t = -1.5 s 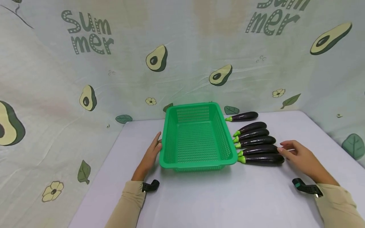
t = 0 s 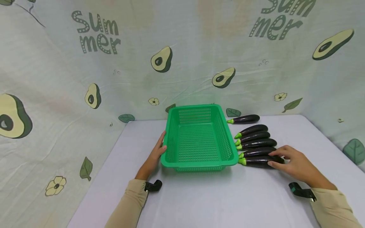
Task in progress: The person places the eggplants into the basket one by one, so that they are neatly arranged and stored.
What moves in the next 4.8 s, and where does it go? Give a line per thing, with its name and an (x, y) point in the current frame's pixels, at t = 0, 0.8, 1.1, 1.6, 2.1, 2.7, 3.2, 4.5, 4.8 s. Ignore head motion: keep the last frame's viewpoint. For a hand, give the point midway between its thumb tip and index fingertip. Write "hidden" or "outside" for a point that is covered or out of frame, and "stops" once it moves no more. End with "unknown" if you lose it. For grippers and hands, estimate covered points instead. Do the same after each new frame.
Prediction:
dark purple eggplant: (263, 162) (262, 163) (264, 163) (266, 159) (267, 151) (258, 143) (249, 137) (238, 125) (235, 124)
right hand: (272, 161) (271, 166) (274, 166) (275, 162) (276, 153) (265, 145) (256, 139) (244, 127) (241, 125)

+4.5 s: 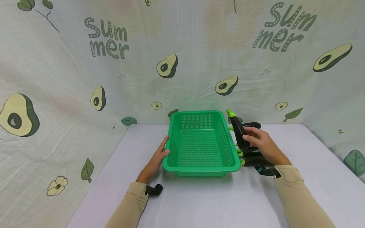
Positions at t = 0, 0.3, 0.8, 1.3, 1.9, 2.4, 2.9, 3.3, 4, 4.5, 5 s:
dark purple eggplant: (240, 132) (236, 130) (229, 128) (220, 126) (211, 124) (207, 123) (204, 123) (202, 123) (200, 122) stops
right hand: (246, 133) (243, 132) (234, 128) (226, 127) (217, 124) (212, 123) (207, 122) (206, 122) (203, 121) stops

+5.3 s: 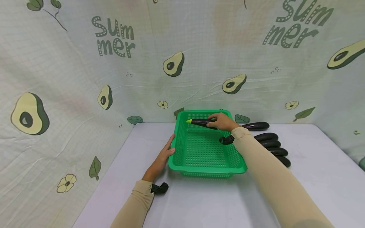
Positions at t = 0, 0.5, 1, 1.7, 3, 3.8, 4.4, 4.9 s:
right hand: (209, 122) (208, 122) (209, 124) (210, 125) (219, 115) (240, 117) (250, 128) (261, 138)

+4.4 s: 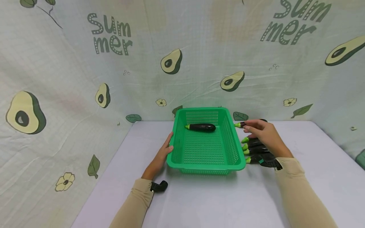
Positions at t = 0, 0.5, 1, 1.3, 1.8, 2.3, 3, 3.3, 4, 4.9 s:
right hand: (248, 125) (259, 135) (269, 140) (275, 143) (281, 147) (281, 152) (278, 157) stops

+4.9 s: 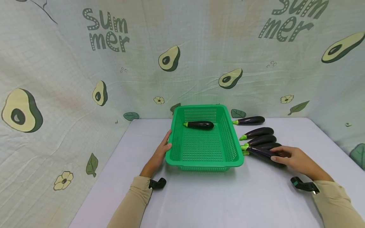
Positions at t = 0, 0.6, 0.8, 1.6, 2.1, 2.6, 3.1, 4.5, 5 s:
dark purple eggplant: (266, 156) (265, 153) (265, 152) (264, 146) (262, 141) (256, 134) (253, 130) (244, 125) (241, 124)
right hand: (274, 156) (275, 153) (275, 152) (274, 148) (271, 144) (264, 137) (262, 132) (251, 126) (248, 125)

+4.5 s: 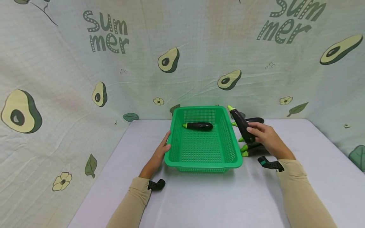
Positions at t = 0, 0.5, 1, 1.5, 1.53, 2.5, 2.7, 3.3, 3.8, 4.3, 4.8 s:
dark purple eggplant: (243, 126) (239, 125) (234, 122) (228, 120) (228, 120) (213, 117) (211, 117) (207, 116) (204, 116) (202, 118) (200, 119)
right hand: (250, 127) (247, 126) (241, 122) (235, 119) (234, 119) (218, 116) (216, 116) (211, 115) (209, 116) (206, 117) (204, 119)

